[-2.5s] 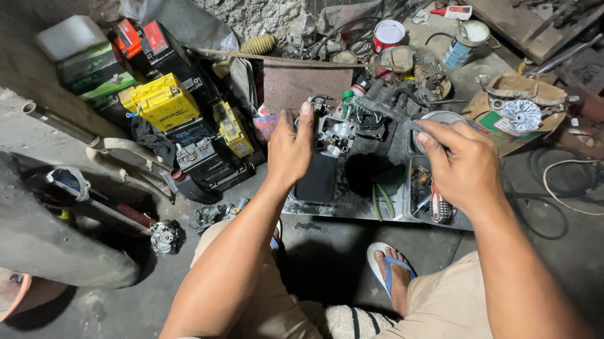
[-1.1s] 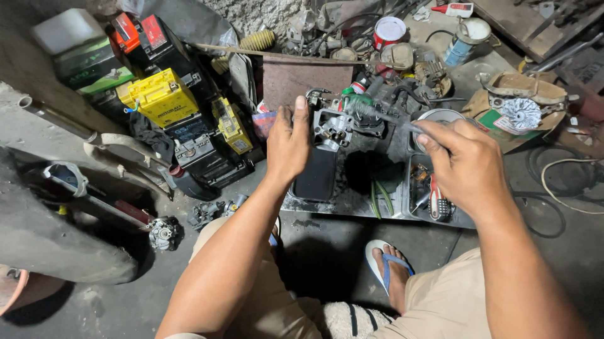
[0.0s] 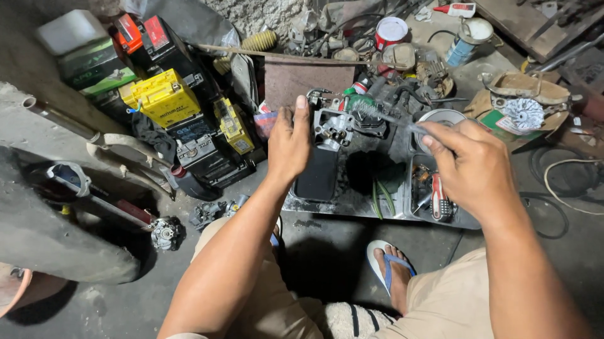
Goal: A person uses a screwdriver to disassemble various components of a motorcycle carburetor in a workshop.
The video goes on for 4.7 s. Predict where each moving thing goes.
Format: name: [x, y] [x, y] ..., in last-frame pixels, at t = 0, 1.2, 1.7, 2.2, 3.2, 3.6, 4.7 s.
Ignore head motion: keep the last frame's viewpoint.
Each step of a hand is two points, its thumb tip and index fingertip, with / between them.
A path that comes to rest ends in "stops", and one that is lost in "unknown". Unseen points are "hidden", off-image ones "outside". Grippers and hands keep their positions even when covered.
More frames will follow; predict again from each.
clear-handled toothbrush: [406, 124] [393, 136] [403, 130] stops
right hand: [430, 140]/[423, 125] [418, 149]/[410, 132] [424, 143]/[417, 128] [420, 147]/[412, 130] [423, 145]/[417, 129] [424, 145]/[418, 131] [420, 146]/[413, 129]

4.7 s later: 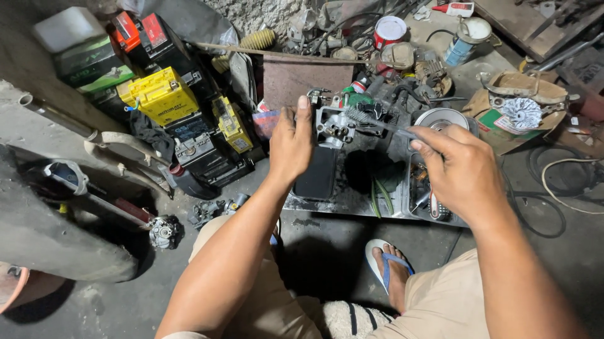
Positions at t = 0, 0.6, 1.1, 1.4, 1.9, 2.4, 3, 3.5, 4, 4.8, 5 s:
clear-handled toothbrush: [398, 132] [398, 131] [400, 132] [400, 132] [390, 134] [398, 129] [399, 130] [390, 144] [387, 147] stops
left hand: [304, 102]/[284, 107] [303, 102]/[284, 106] [301, 100]/[286, 107] [299, 98]/[283, 107] [302, 102]/[288, 107] [301, 98]/[291, 108] [299, 99]/[301, 100] [327, 112]/[288, 104] [331, 111]/[290, 107] [327, 108]/[288, 103] [322, 105]/[280, 101]
right hand: [419, 145]/[411, 129] [418, 145]/[410, 129] [420, 147]/[413, 131] [420, 146]/[412, 130] [413, 149]/[404, 131] [417, 144]/[413, 129] [416, 144]/[413, 131] [406, 156]/[406, 143] [400, 160]/[401, 148] stops

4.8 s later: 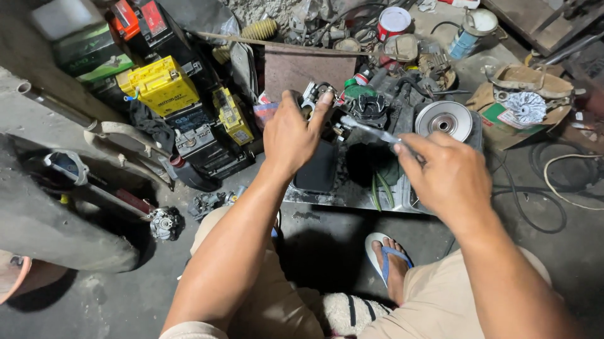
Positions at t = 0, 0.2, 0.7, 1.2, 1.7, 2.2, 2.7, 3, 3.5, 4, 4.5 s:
silver metal carburetor body: [323, 111] [320, 111] [318, 108] [318, 107] [321, 109] [335, 120] [328, 112] [332, 118] [325, 109] [329, 111] [316, 95]
clear-handled toothbrush: [387, 137] [386, 137] [389, 130] [389, 130] [397, 128] [383, 137] [403, 127] [386, 141] [400, 126] [383, 134] [365, 149]
left hand: [327, 98]/[287, 94] [322, 96]/[280, 92] [316, 93]/[290, 105] [316, 93]/[286, 99] [302, 86]/[273, 93] [321, 96]/[306, 109] [304, 86]/[291, 96] [324, 100]/[290, 96] [306, 91]/[279, 93] [318, 97]/[304, 97] [328, 103]/[284, 78]
right hand: [400, 149]/[402, 140] [404, 152]/[404, 142] [407, 145]/[407, 135] [405, 146]/[407, 135] [414, 143]/[416, 134] [399, 149]/[400, 144] [425, 146]/[431, 139] [399, 155]/[409, 157] [422, 144]/[427, 140] [400, 150]/[406, 148] [376, 156]/[363, 172]

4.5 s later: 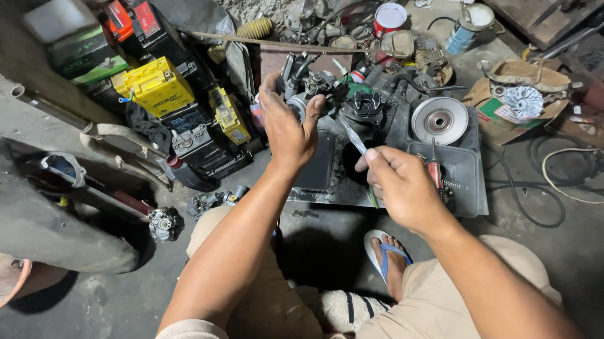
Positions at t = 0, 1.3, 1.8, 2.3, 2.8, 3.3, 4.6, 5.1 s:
silver metal carburetor body: [310, 92] [323, 107] [333, 129] [318, 101] [310, 92] [308, 90] [319, 110] [313, 101]
clear-handled toothbrush: [360, 146] [372, 128] [379, 140] [367, 144] [360, 140] [362, 136] [377, 137] [392, 134]
left hand: [321, 100]/[277, 76] [301, 82]/[289, 97] [324, 102]/[305, 114] [328, 101]/[295, 93] [327, 95]/[285, 78] [324, 89]/[281, 72] [323, 95]/[299, 100] [300, 80]/[284, 90]
right hand: [371, 153]/[357, 169] [393, 147]/[390, 137] [396, 152]/[392, 137] [373, 153]/[369, 152] [374, 148]/[362, 162] [375, 146]/[361, 151] [385, 150]/[383, 142] [405, 148]/[406, 136]

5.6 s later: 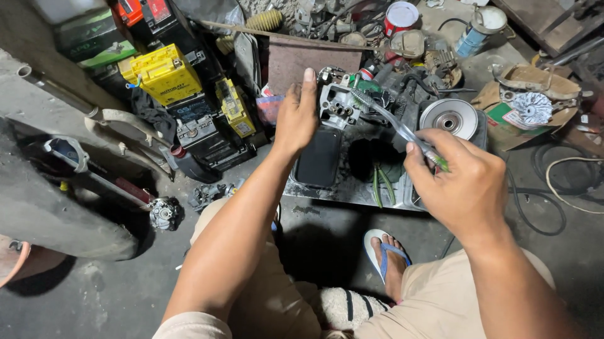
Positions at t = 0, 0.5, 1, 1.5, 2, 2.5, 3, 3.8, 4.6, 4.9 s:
silver metal carburetor body: [337, 100] [344, 106] [342, 113] [344, 117] [343, 123] [347, 131] [344, 123] [340, 115] [340, 107] [348, 116]
clear-handled toothbrush: [398, 125] [378, 148] [389, 147] [380, 151] [397, 152] [385, 155] [398, 157] [406, 135] [401, 127] [393, 139]
left hand: [310, 74]/[297, 82] [325, 80]/[312, 98] [332, 82]/[306, 102] [332, 85]/[315, 119] [332, 88]/[313, 125] [344, 94]/[316, 124] [340, 89]/[312, 114] [325, 76]/[326, 105] [315, 75]/[310, 82] [335, 89]/[302, 85]
right hand: [417, 145]/[420, 138] [389, 157]/[387, 154] [404, 161]/[403, 159] [392, 163]/[394, 156] [409, 163]/[415, 160] [396, 171]/[398, 163] [407, 169]/[419, 173] [424, 152]/[429, 147] [417, 146]/[420, 135] [404, 154]/[406, 145]

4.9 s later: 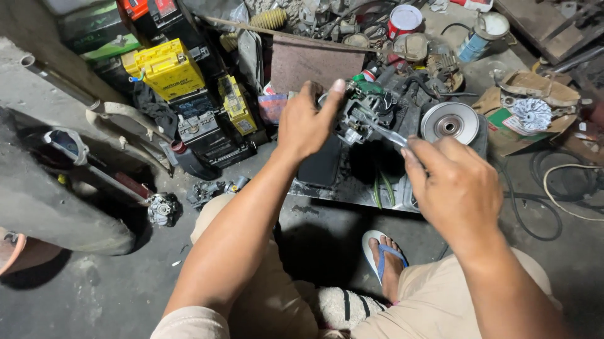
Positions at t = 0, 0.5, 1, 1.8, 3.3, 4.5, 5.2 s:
silver metal carburetor body: [351, 115] [342, 105] [336, 97] [356, 111] stops
clear-handled toothbrush: [396, 138] [410, 127] [415, 123] [398, 120] [421, 114] [427, 105] [430, 105]
left hand: [340, 87]/[306, 82] [329, 79]/[294, 79] [310, 66]/[314, 75] [330, 78]/[320, 92] [330, 81]/[312, 85] stops
right hand: [407, 153]/[409, 145] [426, 145]/[428, 136] [430, 135]/[430, 124] [414, 133]/[410, 127] [442, 126]/[438, 118] [444, 120]/[447, 110] [449, 118]/[450, 111]

